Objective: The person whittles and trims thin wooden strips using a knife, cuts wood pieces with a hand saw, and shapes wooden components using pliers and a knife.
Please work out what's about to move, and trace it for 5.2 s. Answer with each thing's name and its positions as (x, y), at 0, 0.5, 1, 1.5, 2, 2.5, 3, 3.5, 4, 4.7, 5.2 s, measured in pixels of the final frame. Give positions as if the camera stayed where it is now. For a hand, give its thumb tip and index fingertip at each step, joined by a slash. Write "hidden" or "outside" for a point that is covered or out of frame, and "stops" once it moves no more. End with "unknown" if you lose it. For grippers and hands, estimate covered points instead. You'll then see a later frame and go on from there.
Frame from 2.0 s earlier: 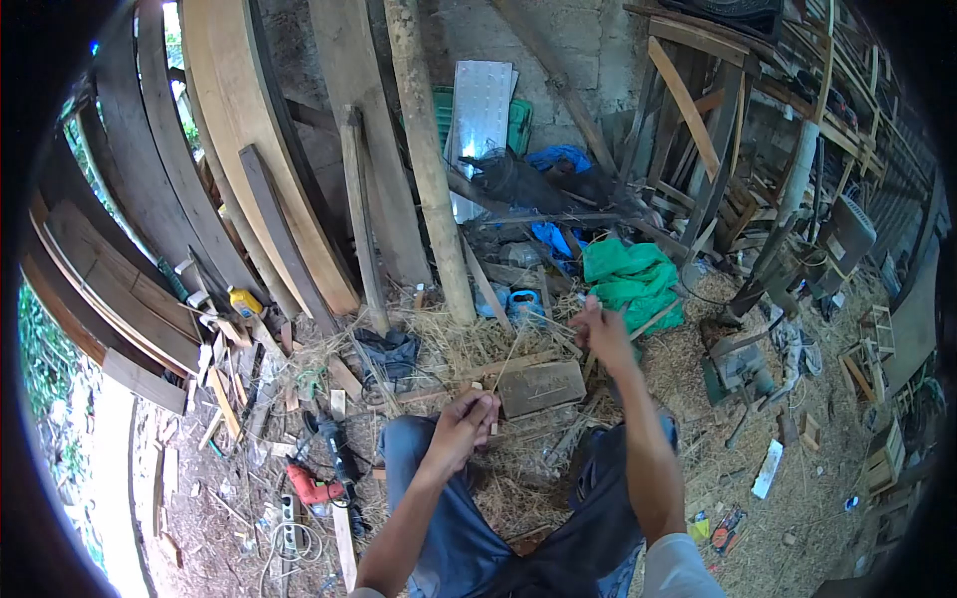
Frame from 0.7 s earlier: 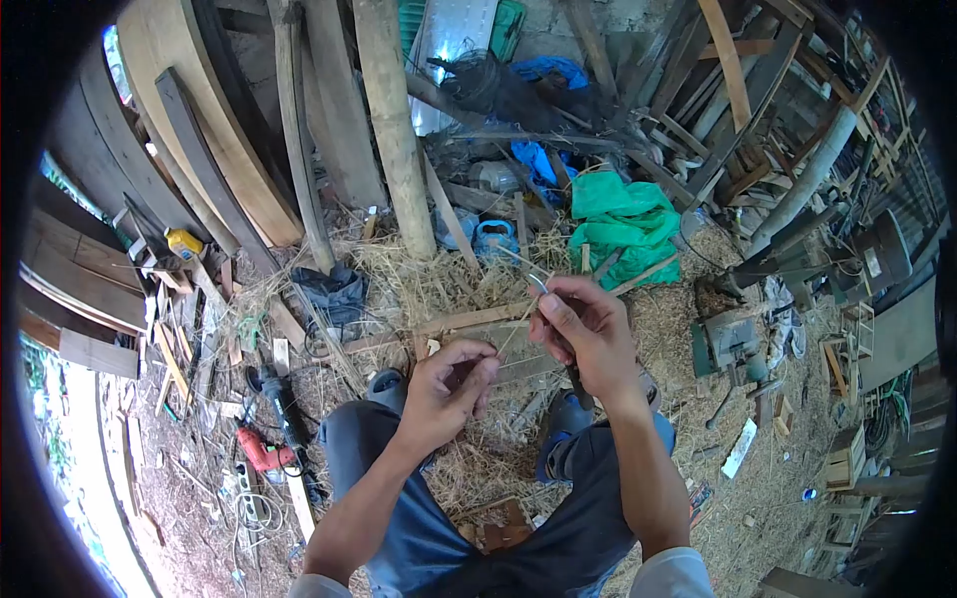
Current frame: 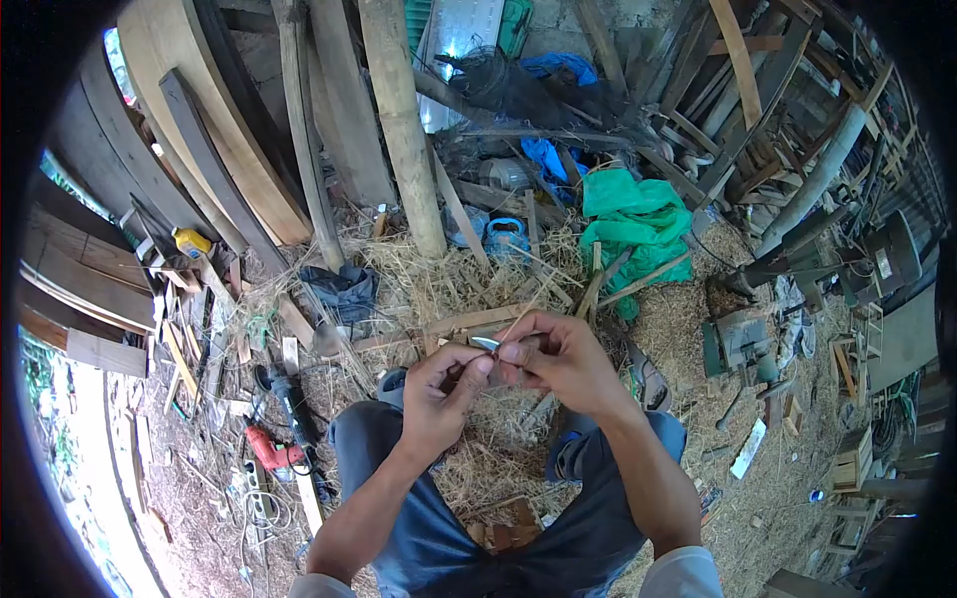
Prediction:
black-handled knife: (526, 360) (531, 343) (555, 333) (554, 323) (566, 326) (608, 317) (597, 339) (581, 391) (562, 408) (534, 424) (592, 392)
thin wooden strip: (511, 329) (495, 338) (496, 332) (500, 330) (507, 324) (498, 340) (499, 352) (500, 390) (518, 397) (513, 398) (522, 401)
left hand: (484, 365)/(486, 364) (482, 357)/(486, 362) (473, 363)/(477, 365) (475, 363)/(479, 366) (473, 370)/(478, 374) (466, 375)/(471, 378) (469, 389)/(481, 396) (474, 427)/(481, 431) (493, 432)/(497, 434) stops
right hand: (504, 355)/(498, 345) (508, 328)/(504, 325) (530, 305)/(522, 307) (534, 300)/(525, 308) (536, 288)/(538, 309) (598, 253)/(582, 269) (613, 273)/(575, 268) (573, 340)/(553, 332) (543, 381)/(533, 387) (511, 405)/(501, 390) (576, 353)/(564, 357)

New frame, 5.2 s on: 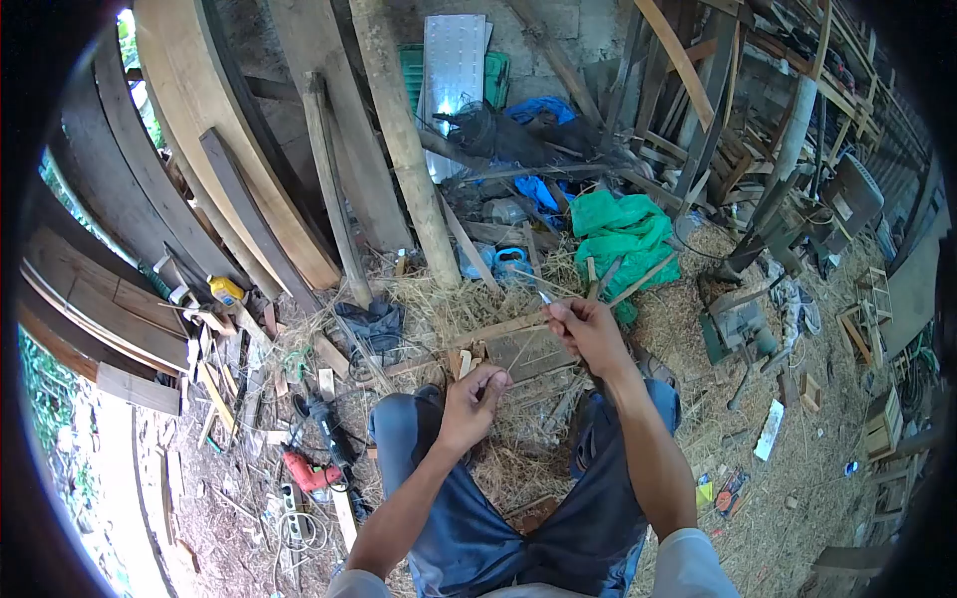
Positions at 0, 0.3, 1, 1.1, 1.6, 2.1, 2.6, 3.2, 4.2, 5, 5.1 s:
black-handled knife: (573, 336) (551, 354) (535, 364) (536, 362) (599, 314) (567, 346) (552, 355) (537, 370) (545, 355) (567, 344) (550, 357)
thin wooden strip: (522, 351) (516, 340) (503, 358) (504, 354) (508, 365) (510, 359) (514, 347) (520, 340) (520, 348) (511, 354) (506, 358)
left hand: (504, 374)/(507, 382) (503, 369)/(508, 372) (492, 365)/(501, 368) (493, 364)/(502, 366) (494, 380)/(501, 384) (492, 387)/(500, 391) (483, 394)/(482, 394) (491, 387)/(490, 383) (494, 386)/(492, 384) (481, 400)/(479, 397) (477, 395)/(475, 392)
right hand: (554, 305)/(548, 313) (528, 329)/(524, 330) (513, 355)/(507, 346) (515, 350)/(511, 343) (583, 280)/(578, 280) (547, 307)/(540, 306) (525, 333)/(524, 341) (510, 355)/(514, 365) (518, 338)/(523, 352) (541, 302)/(540, 314) (527, 328)/(527, 337)

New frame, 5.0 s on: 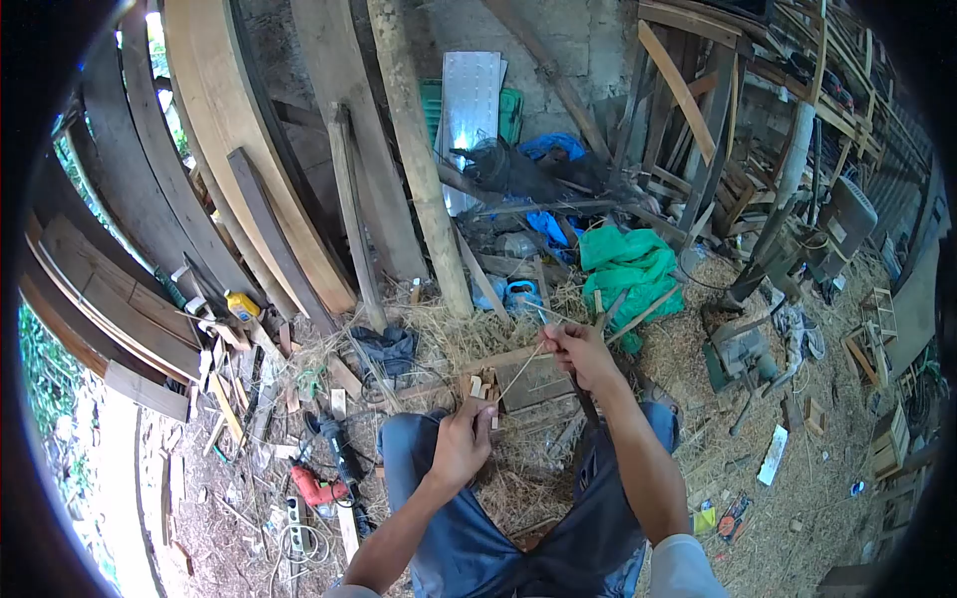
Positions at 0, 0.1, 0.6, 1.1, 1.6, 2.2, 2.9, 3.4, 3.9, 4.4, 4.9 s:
black-handled knife: (570, 366) (555, 378) (548, 385) (551, 383) (615, 355) (554, 369) (575, 369) (577, 369) (540, 400) (544, 388) (607, 348)
thin wooden strip: (519, 374) (514, 377) (510, 369) (515, 381) (480, 409) (493, 371) (441, 383) (522, 388) (513, 383) (520, 383) (526, 394)
left hand: (490, 414)/(488, 412) (487, 410)/(485, 408) (493, 402)/(496, 405) (497, 405)/(503, 412) (461, 420)/(467, 427) (482, 365)/(481, 365) (415, 366)/(422, 366) (503, 415)/(508, 413) (502, 400)/(510, 398) (502, 411)/(505, 411) (493, 433)/(497, 432)
right hand: (547, 328)/(546, 339) (534, 351)/(534, 360) (525, 363)/(525, 363) (527, 365)/(530, 368) (610, 303)/(603, 311) (540, 346)/(534, 349) (559, 337)/(558, 348) (562, 332)/(560, 340) (520, 380)/(508, 380) (530, 371)/(530, 383) (595, 314)/(589, 321)

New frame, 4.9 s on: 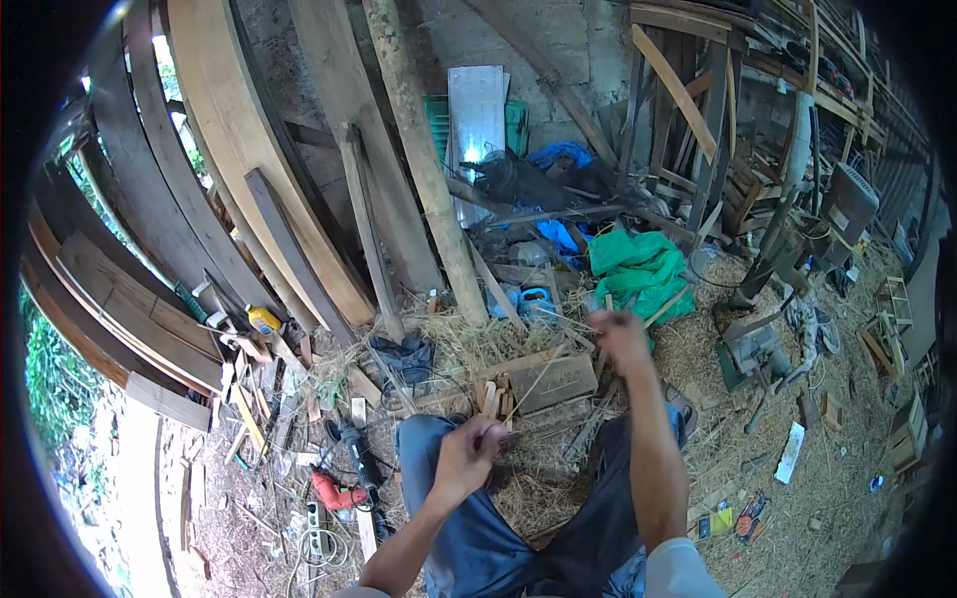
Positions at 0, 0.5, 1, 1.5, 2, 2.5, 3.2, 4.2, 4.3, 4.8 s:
black-handled knife: (610, 347) (545, 384) (549, 389) (549, 381) (546, 376) (584, 355) (535, 398) (561, 352) (554, 362) (555, 366)
thin wooden strip: (529, 390) (505, 367) (516, 374) (520, 379) (516, 386) (511, 396) (507, 391) (497, 338) (481, 326) (479, 327)
left hand: (498, 427)/(502, 427) (492, 399)/(493, 399) (504, 404)/(503, 403) (504, 405)/(511, 409) (502, 409)/(511, 413) (487, 425)/(495, 430) (492, 411)/(503, 416) (490, 331)/(490, 328) (493, 337)/(494, 336) (485, 333)/(487, 334)
right hand: (597, 314)/(592, 322) (526, 364)/(516, 361) (527, 366)/(525, 373) (530, 363)/(532, 375) (526, 364)/(527, 375) (573, 320)/(568, 331) (515, 381)/(516, 390) (549, 340)/(548, 339) (545, 347)/(538, 353) (530, 362)/(535, 360)

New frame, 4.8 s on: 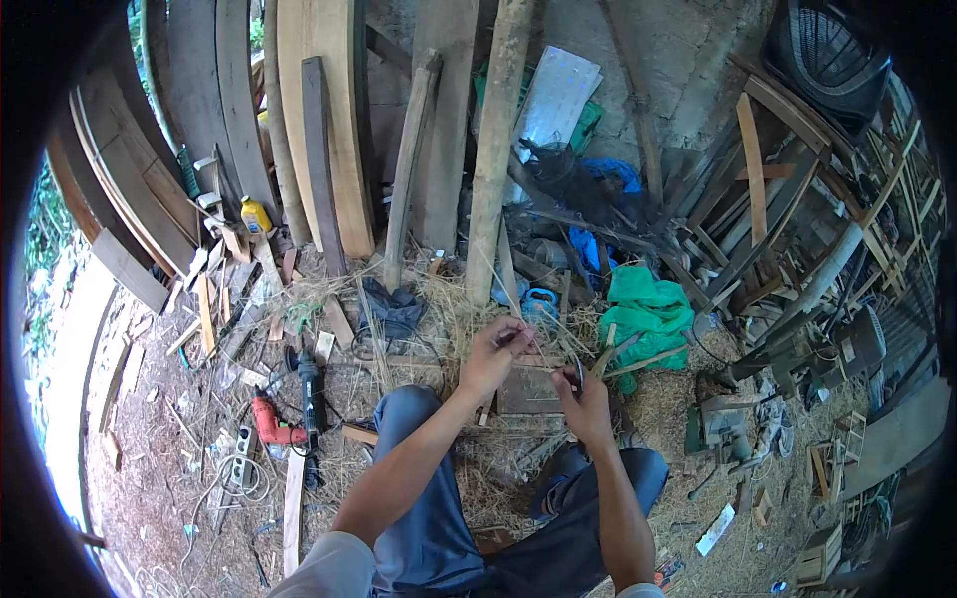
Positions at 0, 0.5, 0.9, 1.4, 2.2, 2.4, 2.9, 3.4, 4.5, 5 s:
black-handled knife: (580, 389) (621, 382) (618, 386) (587, 404) (566, 397) (564, 398) (569, 398) (576, 395) (571, 394) (589, 388)
thin wooden strip: (522, 323) (490, 317) (555, 384) (550, 371) (546, 358) (542, 365) (546, 378) (541, 375) (545, 377) (553, 377)
left hand: (527, 332)/(527, 333) (467, 304)/(471, 304) (535, 398)/(533, 400) (533, 384)/(534, 383) (540, 359)/(539, 361) (536, 364)/(534, 370) (534, 381)/(536, 384) (532, 376)/(530, 381) (540, 381)/(539, 384) (538, 386)/(538, 392)
right hand: (559, 377)/(560, 375) (610, 357)/(606, 361) (622, 344)/(615, 347) (585, 377)/(574, 365) (563, 362)/(561, 358) (561, 367)/(557, 361) (559, 376)/(555, 375) (571, 367)/(566, 363) (558, 375)/(553, 378) (577, 365)/(572, 372)

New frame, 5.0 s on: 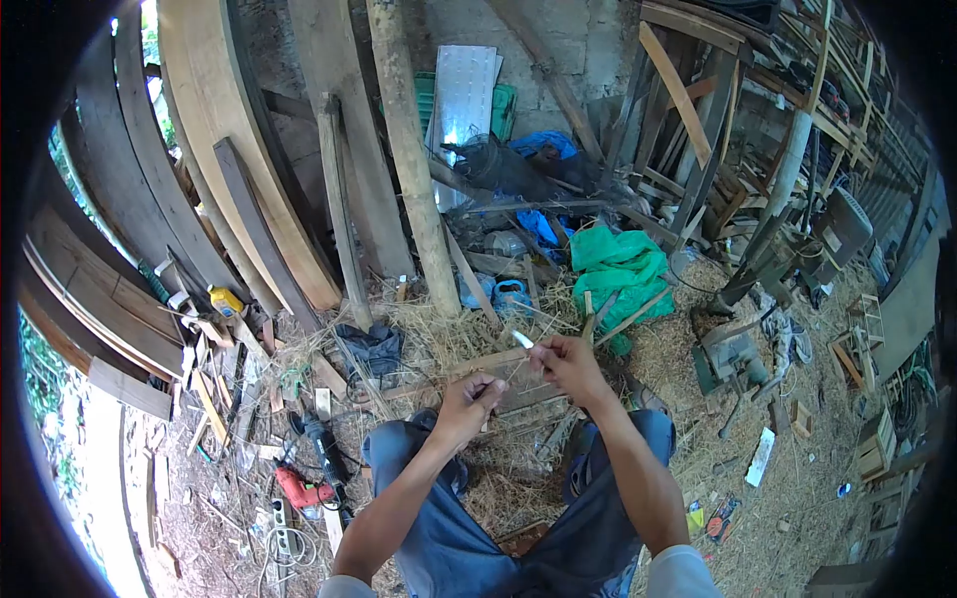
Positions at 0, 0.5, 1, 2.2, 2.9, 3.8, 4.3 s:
black-handled knife: (555, 369) (556, 376) (548, 381) (579, 347) (567, 373) (629, 346) (590, 367)
left hand: (501, 383)/(505, 388) (489, 377)/(488, 382) (495, 383)/(497, 386) (495, 387)/(496, 390) (492, 388)/(495, 393) (489, 398)/(493, 407) (495, 394)/(495, 396)
right hand: (535, 350)/(533, 359) (542, 359)/(535, 356) (537, 355)/(533, 360) (564, 325)/(561, 330) (553, 340)/(545, 340) (629, 300)/(619, 301) (569, 331)/(564, 331)

